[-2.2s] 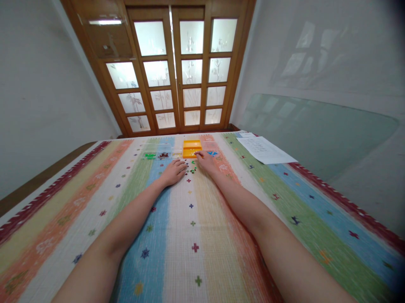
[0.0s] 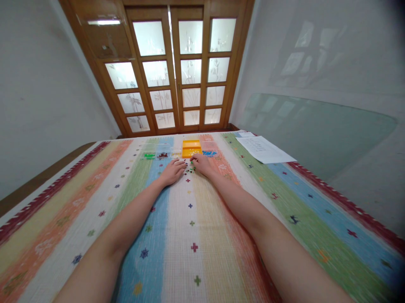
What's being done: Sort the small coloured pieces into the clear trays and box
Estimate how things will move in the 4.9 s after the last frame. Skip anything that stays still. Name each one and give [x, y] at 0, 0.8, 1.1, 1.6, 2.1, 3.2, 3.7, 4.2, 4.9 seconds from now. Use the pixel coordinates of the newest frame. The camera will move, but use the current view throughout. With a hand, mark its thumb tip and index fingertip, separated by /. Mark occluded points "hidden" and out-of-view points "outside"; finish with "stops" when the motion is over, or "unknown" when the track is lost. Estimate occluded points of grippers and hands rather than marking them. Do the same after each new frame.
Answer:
small dark red bead: hidden hidden [183, 167] [181, 166] [187, 168] [164, 156] hidden hidden hidden
left hand: [185, 170]/[188, 167] [180, 166]/[184, 167] [183, 169]/[188, 169] [181, 165]/[186, 166] [185, 172]/[190, 169] [166, 159]/[168, 156] [165, 163]/[164, 156] [165, 162]/[166, 156] [173, 166]/[176, 164]
right hand: [195, 161]/[190, 162] [191, 166]/[187, 167] [192, 164]/[188, 165] [191, 166]/[187, 167] [191, 164]/[188, 165] [186, 172]/[182, 173] [186, 171]/[183, 174] [185, 165]/[183, 166] [194, 159]/[192, 154]

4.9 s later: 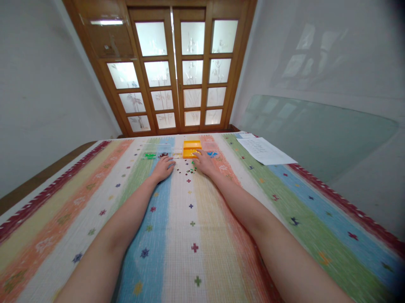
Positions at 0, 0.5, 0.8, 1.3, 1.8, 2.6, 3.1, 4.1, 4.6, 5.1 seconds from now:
small dark red bead: [178, 170] [178, 170] [178, 170] [179, 168] [180, 166] [180, 165] [182, 166] [168, 156] hidden hidden
left hand: [174, 166]/[177, 164] [175, 168]/[179, 165] [179, 170]/[182, 166] [182, 171]/[186, 166] [178, 168]/[182, 166] [180, 169]/[183, 165] [182, 169]/[185, 165] [170, 160]/[173, 155] [168, 161]/[169, 157] [171, 163]/[172, 160]
right hand: [195, 159]/[193, 155] [188, 165]/[185, 162] [188, 166]/[186, 164] [189, 165]/[185, 161] [188, 165]/[182, 159] [189, 163]/[183, 159] [188, 165]/[189, 170] [186, 168]/[183, 170] [187, 167]/[184, 170] [192, 159]/[188, 158]

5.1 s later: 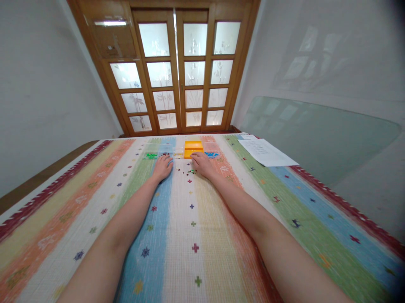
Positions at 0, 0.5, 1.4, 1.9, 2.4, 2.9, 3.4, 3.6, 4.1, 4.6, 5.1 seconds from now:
left hand: [172, 163]/[173, 160] [173, 164]/[175, 162] [182, 170]/[185, 168] [190, 176]/[195, 171] [190, 177]/[196, 172] [191, 177]/[197, 173] [190, 174]/[196, 173] [190, 174]/[196, 173] [185, 168]/[189, 167] [180, 168]/[182, 165] [179, 167]/[182, 165]

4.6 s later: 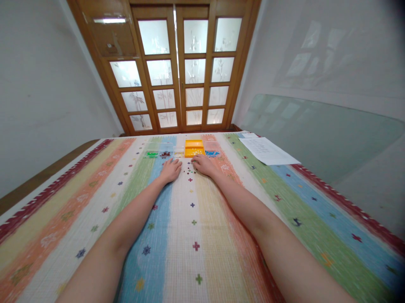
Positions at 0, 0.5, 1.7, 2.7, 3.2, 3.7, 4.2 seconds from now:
small blue piece: hidden hidden hidden [170, 158] [177, 165] [178, 162] [185, 162]
left hand: [180, 167]/[183, 164] [180, 166]/[182, 164] [165, 153]/[169, 152] [169, 160]/[172, 158] [178, 168]/[179, 168] [178, 164]/[179, 163] [185, 164]/[183, 164]

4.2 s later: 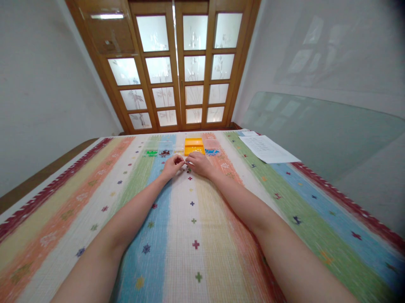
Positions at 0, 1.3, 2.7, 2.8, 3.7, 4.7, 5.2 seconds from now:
small blue piece: [185, 161] [207, 151] hidden hidden hidden hidden hidden
left hand: [185, 162]/[183, 163] [176, 164]/[179, 163] [182, 167]/[183, 168] [182, 168]/[183, 168] [179, 166]/[182, 166] stops
right hand: [187, 163]/[187, 164] [204, 152]/[205, 153] [196, 157]/[196, 159] [196, 157]/[195, 159] [193, 159]/[193, 161] [184, 172]/[181, 171] [184, 171]/[183, 173]

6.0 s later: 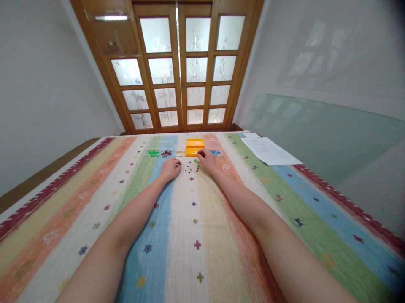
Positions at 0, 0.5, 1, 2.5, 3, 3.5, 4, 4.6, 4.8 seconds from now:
right hand: [199, 155]/[197, 154] [202, 154]/[200, 148] [199, 157]/[196, 157] [192, 164]/[190, 165] stops

